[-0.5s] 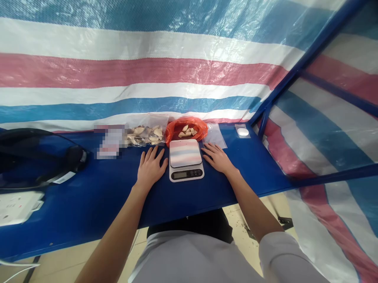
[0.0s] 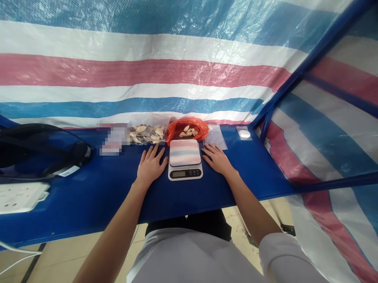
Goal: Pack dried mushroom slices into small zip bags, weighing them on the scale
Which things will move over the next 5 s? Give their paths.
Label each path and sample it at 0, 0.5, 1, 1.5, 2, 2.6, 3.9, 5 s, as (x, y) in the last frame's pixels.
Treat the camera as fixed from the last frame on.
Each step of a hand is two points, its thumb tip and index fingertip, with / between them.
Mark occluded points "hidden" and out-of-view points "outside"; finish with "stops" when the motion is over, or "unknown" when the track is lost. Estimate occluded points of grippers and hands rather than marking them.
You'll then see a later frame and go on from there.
clear zip bag for mushroom slices: (140, 130) (140, 130) (140, 131) (140, 131) (140, 131) (139, 121) (177, 146) (174, 148)
left hand: (166, 158)/(166, 148) (161, 147)/(162, 140) (157, 134)/(156, 125) (147, 133)/(151, 124) (143, 130)/(146, 127) (136, 119)/(140, 114) (165, 142)/(164, 138) (176, 133)/(175, 139)
right hand: (204, 156)/(200, 150) (206, 152)/(202, 148) (205, 151)/(201, 148) (205, 151)/(201, 148) (205, 151)/(201, 147) (204, 148)/(199, 144) (188, 139)/(187, 136) (175, 141)/(174, 137)

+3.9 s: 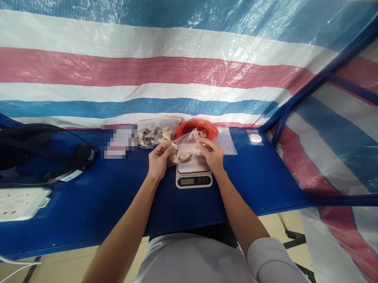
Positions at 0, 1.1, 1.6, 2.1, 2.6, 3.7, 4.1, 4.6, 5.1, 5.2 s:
clear zip bag for mushroom slices: (185, 149) (183, 153) (185, 152) (187, 150) (187, 149) (186, 142) (188, 139) (193, 131) (188, 125) (186, 122)
left hand: (174, 146)/(172, 142) (187, 137)/(185, 143) (190, 138)/(187, 144) (186, 140)/(181, 146) (186, 137)/(183, 144) (185, 148)/(183, 142) (186, 142)/(180, 143) (186, 142)/(182, 143) (181, 128)/(175, 127) (181, 126)/(174, 128)
right hand: (199, 143)/(197, 139) (185, 146)/(184, 142) (188, 143)/(187, 145) (192, 138)/(191, 141) (190, 139)/(188, 140) (193, 134)/(192, 137) (198, 131)/(197, 129) (199, 124)/(197, 126) (202, 120)/(199, 123) (201, 117)/(199, 117)

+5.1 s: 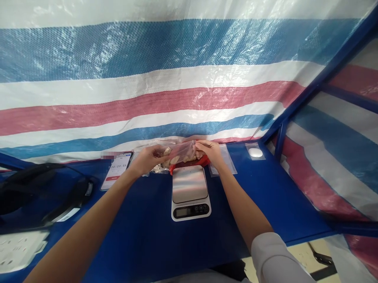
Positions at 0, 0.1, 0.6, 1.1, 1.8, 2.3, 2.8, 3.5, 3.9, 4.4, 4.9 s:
clear zip bag for mushroom slices: (180, 153) (178, 150) (178, 146) (179, 146) (179, 143) (178, 142) (179, 142) (178, 145) stops
left hand: (173, 157)/(169, 154) (174, 155)/(169, 155) (173, 145)/(171, 144) (174, 137)/(171, 145) (171, 139)/(170, 144) (171, 139)/(171, 144) (170, 137)/(170, 141) (171, 139)/(171, 143) (170, 139)/(171, 142) (166, 141)/(167, 144) (164, 140)/(165, 143)
right hand: (195, 144)/(194, 146) (194, 141)/(193, 139) (193, 144)/(192, 146) (192, 147)/(191, 150) (195, 145)/(193, 147) (192, 148)/(190, 150) (194, 145)/(193, 146) (189, 151)/(190, 152) stops

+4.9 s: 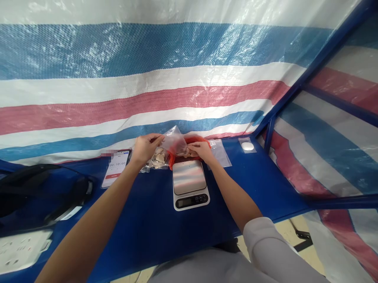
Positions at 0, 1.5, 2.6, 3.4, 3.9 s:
clear zip bag for mushroom slices: (174, 141) (174, 145) (180, 176) (186, 173) (187, 177)
left hand: (163, 137)/(164, 140) (167, 143)/(166, 146) (176, 165)/(177, 166) (182, 164)/(183, 164) (182, 161)/(182, 163)
right hand: (186, 147)/(186, 147) (189, 144)/(189, 146) (192, 162)/(191, 160) (193, 157)/(194, 153) (192, 159)/(191, 156)

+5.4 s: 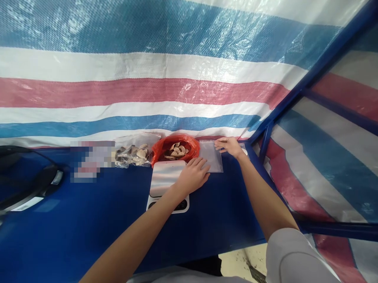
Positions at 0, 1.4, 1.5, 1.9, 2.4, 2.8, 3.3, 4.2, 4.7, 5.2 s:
left hand: (209, 172)/(209, 168) (207, 174)/(207, 168) (207, 174)/(206, 168) (208, 174)/(206, 169) (183, 173)/(183, 167) (149, 180)/(151, 171) (150, 184)/(150, 170) (150, 184)/(151, 170) (143, 180)/(146, 169) (143, 164)/(151, 150)
right hand: (212, 142)/(214, 143) (200, 155)/(196, 153) (200, 156)/(196, 153) (207, 152)/(201, 149) (201, 175)/(196, 170) (193, 182)/(189, 174) (193, 182)/(190, 173) (193, 183)/(190, 173) (196, 179)/(191, 171) (195, 175)/(191, 169)

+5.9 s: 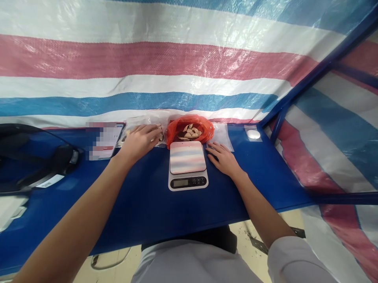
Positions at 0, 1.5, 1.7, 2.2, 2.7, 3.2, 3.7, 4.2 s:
clear zip bag of mushroom slices: (153, 131) (183, 151) (182, 152) (181, 151) (180, 148) stops
left hand: (159, 136)/(163, 132) (167, 148)/(166, 145) (168, 148)/(167, 145) (170, 147)/(168, 143) (187, 138)/(183, 147) (191, 134)/(185, 140) (190, 132)/(184, 137) (190, 135)/(186, 140)
right hand: (209, 155)/(204, 149) (197, 143)/(196, 137) (197, 144)/(197, 139) (193, 143)/(193, 137) (187, 136)/(186, 131) (188, 137)/(185, 133) (186, 139)/(185, 139) (186, 140)/(184, 141)

